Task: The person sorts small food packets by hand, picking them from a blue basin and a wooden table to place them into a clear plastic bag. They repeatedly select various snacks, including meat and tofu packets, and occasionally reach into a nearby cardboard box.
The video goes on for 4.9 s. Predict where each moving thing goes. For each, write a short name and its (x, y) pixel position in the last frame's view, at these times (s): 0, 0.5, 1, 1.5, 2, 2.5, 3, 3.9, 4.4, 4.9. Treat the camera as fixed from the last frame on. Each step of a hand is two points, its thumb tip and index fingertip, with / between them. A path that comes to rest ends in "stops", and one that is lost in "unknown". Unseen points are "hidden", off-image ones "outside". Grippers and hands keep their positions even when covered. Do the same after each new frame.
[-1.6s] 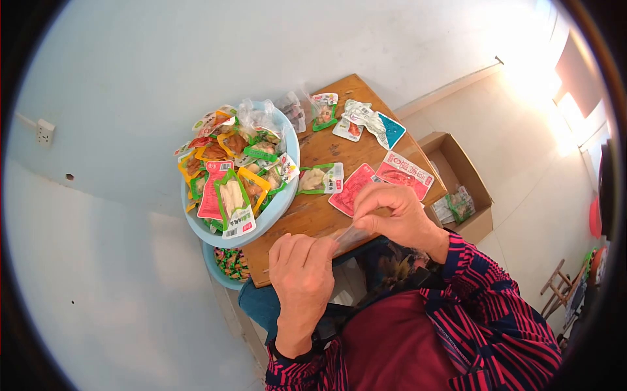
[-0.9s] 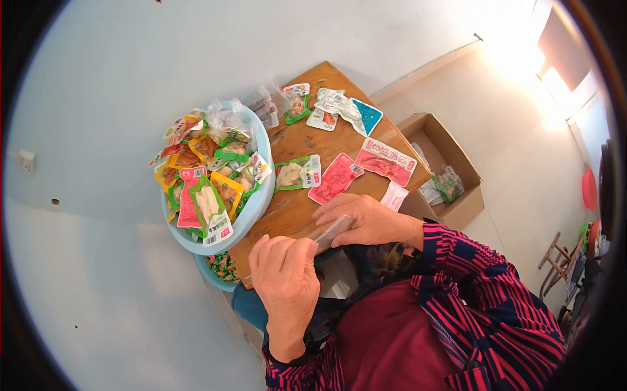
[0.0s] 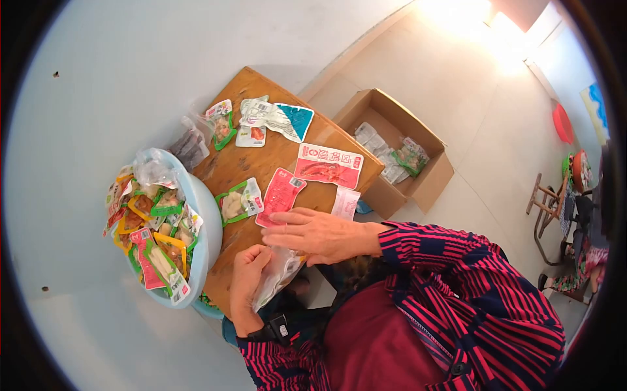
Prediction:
clear bag of yellow snack packets: (277, 274) (297, 259) (424, 171) (389, 129) (378, 131) stops
red snack packet: (328, 166) (328, 166) (328, 166) (328, 166) (328, 166) (328, 166) (279, 165) (250, 171) (250, 171) (258, 173)
small pale pink sachet: (345, 203) (345, 203) (345, 203) (345, 203) (345, 203) (345, 203) (301, 207) (277, 212) stops
bunch of clear plastic bags: (155, 171) (155, 171) (155, 171) (155, 171) (155, 171) (155, 171) (155, 171) (155, 171) (143, 164) (151, 165)
left hand: (269, 248)/(275, 258) (280, 251)/(285, 259) (309, 260)/(315, 268) (306, 264)/(312, 271) (311, 258)/(318, 264) (295, 279)/(304, 280) (282, 300)/(290, 299) (143, 268)/(147, 263) (157, 175)/(152, 167) (151, 187)/(153, 188)
right hand: (308, 260)/(270, 240) (327, 256)/(325, 244) (427, 170)/(427, 164) (408, 139)/(406, 140) (406, 158)/(404, 155) (356, 197)/(357, 164) (302, 207)/(293, 175) (280, 209)/(268, 180) stops

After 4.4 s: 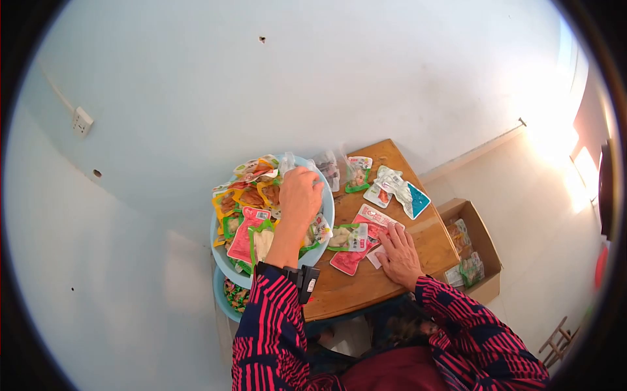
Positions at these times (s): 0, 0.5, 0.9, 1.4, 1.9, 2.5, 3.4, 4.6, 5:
clear zip bag: hidden hidden (294, 178) (293, 210) (326, 265) (327, 266) (403, 243) stops
crumpled clear plastic bag: hidden hidden (293, 180) (279, 209) (298, 273) (318, 275) (333, 246) stops
bunch of clear plastic bags: (293, 164) (298, 170) (295, 170) (301, 190) (304, 221) (303, 224) (315, 182) (286, 166) (280, 167)
left hand: (317, 183)/(315, 175) (305, 187)/(305, 189) (287, 202)/(285, 203) (233, 226)/(244, 236) (263, 281)/(272, 288) (308, 274)/(298, 268) (315, 206)/(319, 178) (309, 186)/(301, 187) (306, 196)/(299, 195)
right hand: (380, 256)/(382, 234) (380, 254)/(384, 234) (381, 255)/(383, 234) (382, 256)/(388, 234) (352, 283)/(359, 236) (344, 278)/(335, 269) (418, 251)/(418, 245) (412, 258)/(413, 253) (411, 258)/(413, 252)

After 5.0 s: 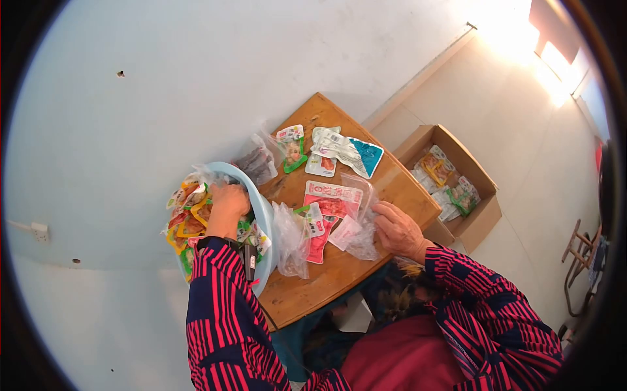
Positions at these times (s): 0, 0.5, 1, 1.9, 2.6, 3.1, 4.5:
clear zip bag: (359, 217) (358, 218) (352, 249) (312, 316) (318, 306) (306, 315) (275, 312)
bunch of clear plastic bags: (212, 177) (214, 177) (224, 180) stops
left hand: (244, 197)/(240, 198) (236, 204)/(226, 200) (344, 281)/(332, 269) (290, 321)/(296, 314) (286, 323)/(294, 321) (264, 324)/(270, 320) (305, 314)/(304, 312)
right hand: (379, 227)/(378, 221) (379, 227)/(378, 221) (376, 250)/(378, 246) (353, 312)/(338, 284) (333, 262)/(341, 272) (316, 275)/(324, 282) (295, 301)/(301, 298)

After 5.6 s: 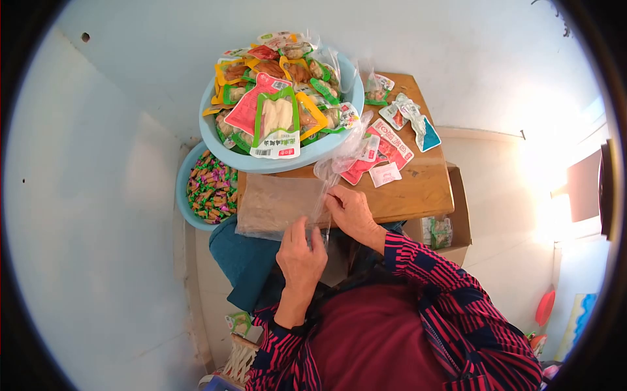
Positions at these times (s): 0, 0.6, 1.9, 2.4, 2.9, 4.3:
green packet of white snacks: (276, 122) (276, 122) (276, 122) (276, 122) (276, 122) (395, 119)
crumpled clear plastic bag: (345, 152) (341, 159) (368, 104) stops
right hand: (326, 199)/(329, 195) (335, 165)/(360, 124) (367, 106)/(376, 89) (285, 169)/(276, 150) (300, 145)/(307, 119) (416, 118)/(412, 119)

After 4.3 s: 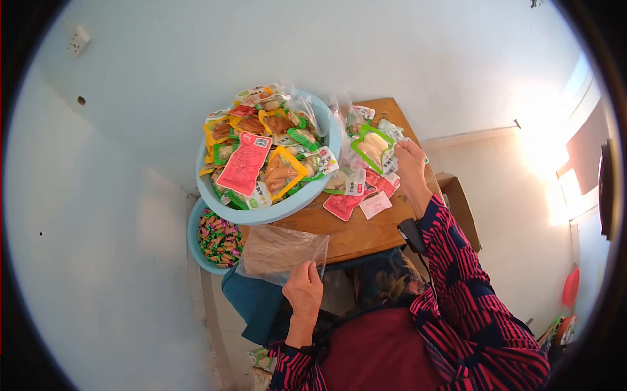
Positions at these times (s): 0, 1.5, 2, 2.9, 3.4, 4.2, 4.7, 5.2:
red snack packet: (245, 163) (245, 163) (245, 163) (249, 157) (338, 168) (364, 240) (354, 243) (328, 237)
green packet of white snacks: (376, 150) (360, 145) (355, 141) (363, 146) stops
clear zip bag: (283, 254) (287, 251) (281, 252) (271, 255) (277, 256) (291, 247) (313, 243) (313, 245)
left hand: (313, 264)/(311, 263) (314, 261)/(312, 260) (311, 261)/(307, 260) (306, 266)/(304, 266) (307, 263)/(304, 264) (321, 250)/(315, 246) (346, 252)/(343, 245) (352, 252)/(350, 243)
right hand: (396, 144)/(392, 146) (377, 144)/(374, 139) (363, 132)/(367, 119) (258, 188)/(253, 173) (368, 172)/(356, 175) (391, 242)/(383, 242) (373, 254)/(363, 244) (346, 246)/(337, 239)

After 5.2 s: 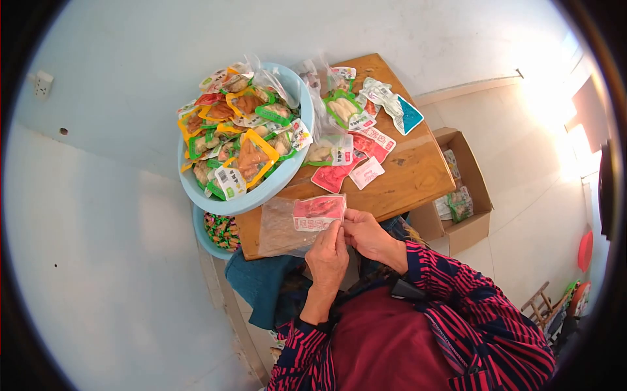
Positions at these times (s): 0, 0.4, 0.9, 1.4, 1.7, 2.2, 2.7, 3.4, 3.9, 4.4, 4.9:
red snack packet: (333, 176) (333, 176) (333, 176) (333, 176) (326, 177) (345, 172) (383, 199) (387, 214) (368, 222) (357, 230) (333, 214)
red snack packet: (319, 213) (308, 209) (304, 205) (302, 208) (302, 210) (302, 210) (301, 209) (302, 209) (301, 209) (301, 209) (284, 209)
left hand: (342, 229)/(338, 220) (339, 231)/(335, 221) (330, 232)/(325, 222) (335, 239)/(324, 224) (345, 247)/(330, 235) (333, 241)/(330, 241) (329, 240)/(327, 241) (334, 240)/(331, 240) (336, 237)/(333, 232) stops
right hand: (336, 222)/(327, 215) (328, 222)/(317, 210) (328, 217)/(321, 212) (352, 187)/(345, 176) (339, 187)/(330, 177) (355, 156)/(354, 152) (407, 201)/(406, 187) (413, 220)/(403, 214) (389, 237)/(379, 225) (373, 235)/(366, 233) (354, 224)/(347, 226)

